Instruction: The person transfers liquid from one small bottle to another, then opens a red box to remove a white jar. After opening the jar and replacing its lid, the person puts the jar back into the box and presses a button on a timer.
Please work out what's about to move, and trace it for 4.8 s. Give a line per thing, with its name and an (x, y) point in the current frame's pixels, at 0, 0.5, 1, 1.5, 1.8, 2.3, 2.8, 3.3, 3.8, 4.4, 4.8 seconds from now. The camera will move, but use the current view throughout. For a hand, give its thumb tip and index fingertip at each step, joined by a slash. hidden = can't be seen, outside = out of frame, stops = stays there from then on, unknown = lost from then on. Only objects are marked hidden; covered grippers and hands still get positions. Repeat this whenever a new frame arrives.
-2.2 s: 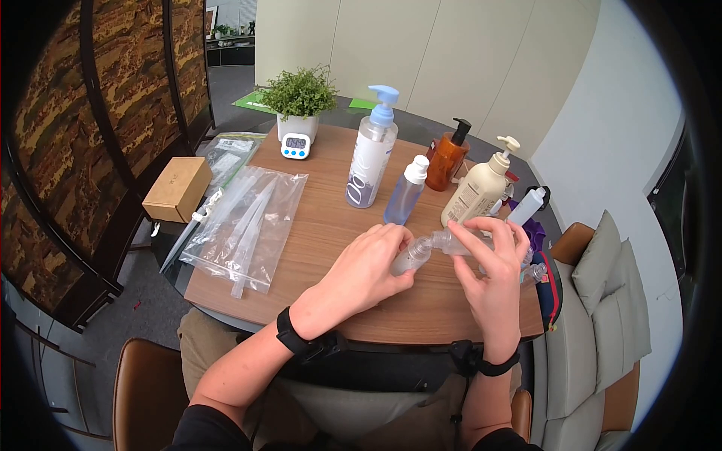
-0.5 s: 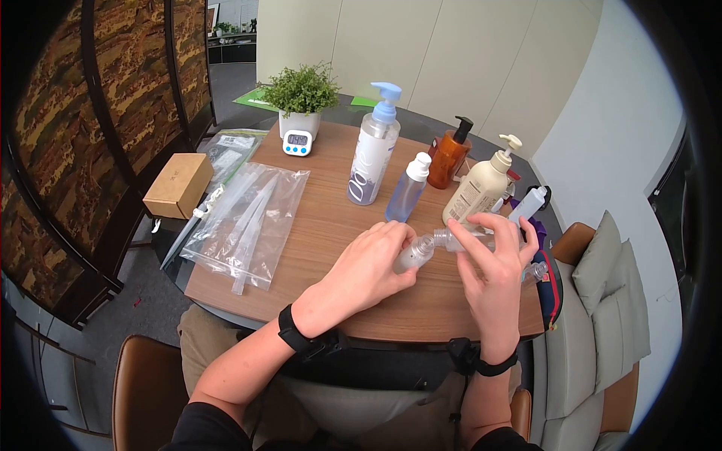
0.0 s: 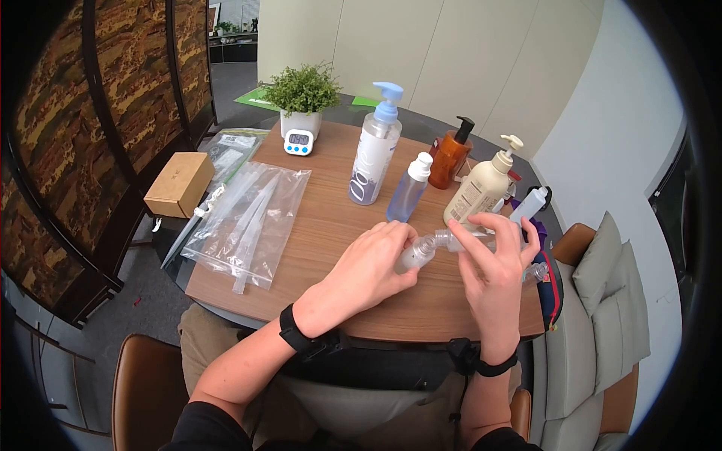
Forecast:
taller small clear bottle: (464, 240) (463, 240) (464, 241) (464, 241) (465, 241) (464, 242) (457, 248) (438, 250) stops
right hand: (466, 254)/(454, 224) (466, 254)/(453, 225) (467, 253)/(453, 226) (467, 254)/(454, 225) (466, 253)/(456, 224) (462, 255)/(462, 221) (453, 249)/(468, 227) (437, 252)/(450, 230) (459, 271)/(463, 261) (419, 312)/(435, 310) (379, 358)/(364, 293)

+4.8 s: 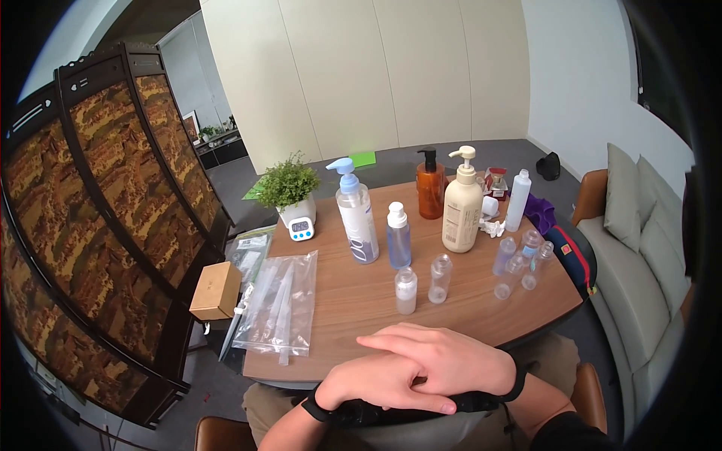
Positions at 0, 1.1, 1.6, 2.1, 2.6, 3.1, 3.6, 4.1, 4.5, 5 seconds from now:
left hand: (443, 411)/(426, 395) (434, 386)/(470, 387) (433, 372)/(463, 362) (431, 389)/(456, 384) (435, 391)/(455, 381) (443, 394)/(459, 376) (443, 388)/(451, 366) (429, 394)/(428, 374) (435, 390)/(430, 372) (433, 387)/(423, 373)
right hand: (395, 384)/(361, 337) (378, 395)/(396, 374) (379, 397)/(401, 367) (379, 400)/(374, 357) (380, 404)/(373, 332) (377, 397)/(371, 346) (378, 392)/(367, 340) (378, 394)/(367, 351) stops

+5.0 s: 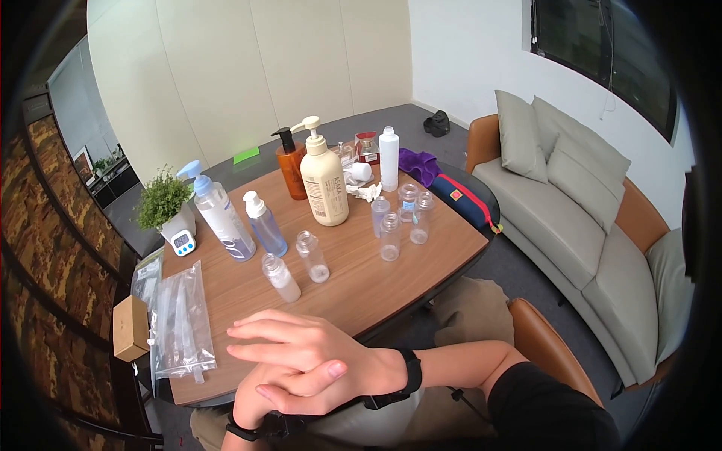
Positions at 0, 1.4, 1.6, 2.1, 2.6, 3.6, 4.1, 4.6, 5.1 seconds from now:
cream pump bottle: (324, 183) (323, 184) (323, 184) (324, 162) (331, 173) (331, 179) stops
left hand: (326, 371)/(320, 358) (164, 317)/(174, 364) (158, 316)/(171, 363) (161, 317)/(175, 363) (151, 313)/(165, 357) (158, 314)/(166, 340) (162, 337)/(163, 348) (170, 348)/(170, 366) (151, 345)/(162, 367)
right hand: (263, 389)/(240, 351) (313, 158)/(325, 140) (313, 158)/(327, 147) (317, 115)/(330, 114) (317, 137)/(335, 135) (357, 108)/(370, 115) (365, 118)/(363, 117) (323, 133)/(318, 130) (321, 158)/(308, 158)

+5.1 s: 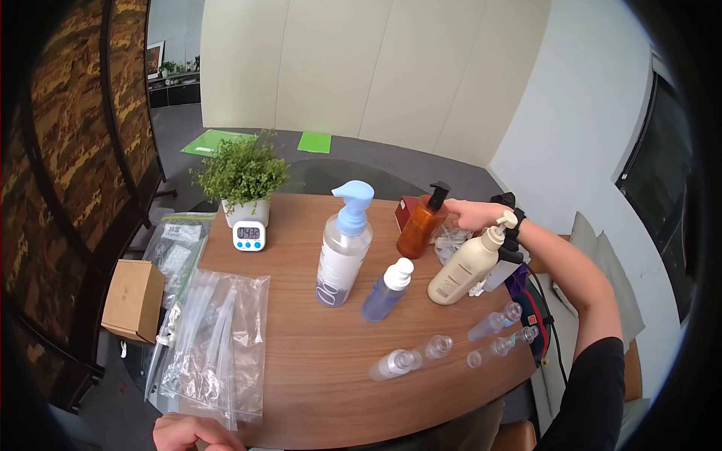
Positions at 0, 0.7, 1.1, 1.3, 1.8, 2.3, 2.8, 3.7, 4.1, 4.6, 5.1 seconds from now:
red SK-II box: (410, 213) (410, 213) (413, 213) (419, 209) (446, 185) (520, 162) (407, 327) (323, 403) (346, 402) (362, 402) (362, 405)
left hand: (232, 444)/outside (233, 444)/outside (233, 442)/outside (237, 443)/outside outside outside outside/(245, 439) (305, 448)/(295, 377) (326, 445)/(322, 382) (341, 448)/(343, 380) (342, 448)/(356, 386)
right hand: (450, 227)/(432, 215) (441, 232)/(424, 205) (433, 230)/(417, 203) (432, 228)/(422, 206) (452, 196)/(462, 177) (535, 166)/(541, 155) (446, 380)/(459, 305) outside/(362, 403) outside/(419, 401) outside/(434, 396) (399, 442)/(413, 400)

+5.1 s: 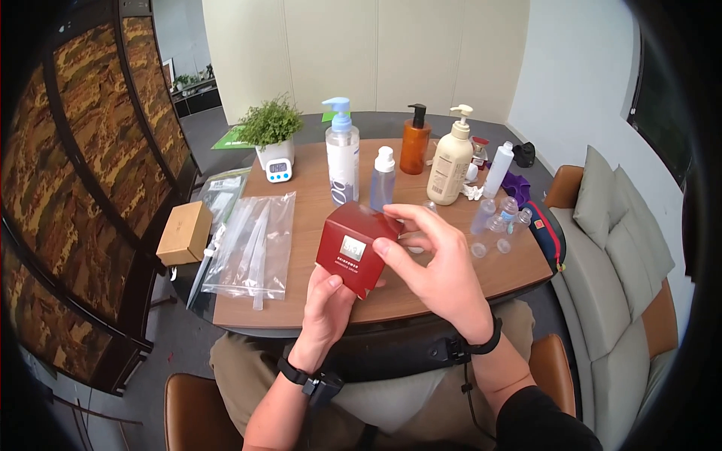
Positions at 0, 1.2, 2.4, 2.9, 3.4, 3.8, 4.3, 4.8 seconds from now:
red SK-II box: (358, 248) (341, 248) (336, 256) (342, 269) (344, 278) (342, 251) (336, 255) (342, 260)
left hand: (336, 273)/(353, 234) (300, 253)/(341, 238) (295, 249)/(338, 244) (309, 260)/(337, 255) (304, 258)/(339, 257) (287, 244)/(345, 246) (279, 243)/(332, 231) (296, 253)/(335, 243)
right hand: (374, 245)/(385, 213) (367, 274)/(372, 246) (367, 285)/(354, 245) (368, 300)/(354, 238) (389, 291)/(363, 236) (399, 251)/(417, 241) (366, 285)/(361, 266) (381, 279)/(367, 248)

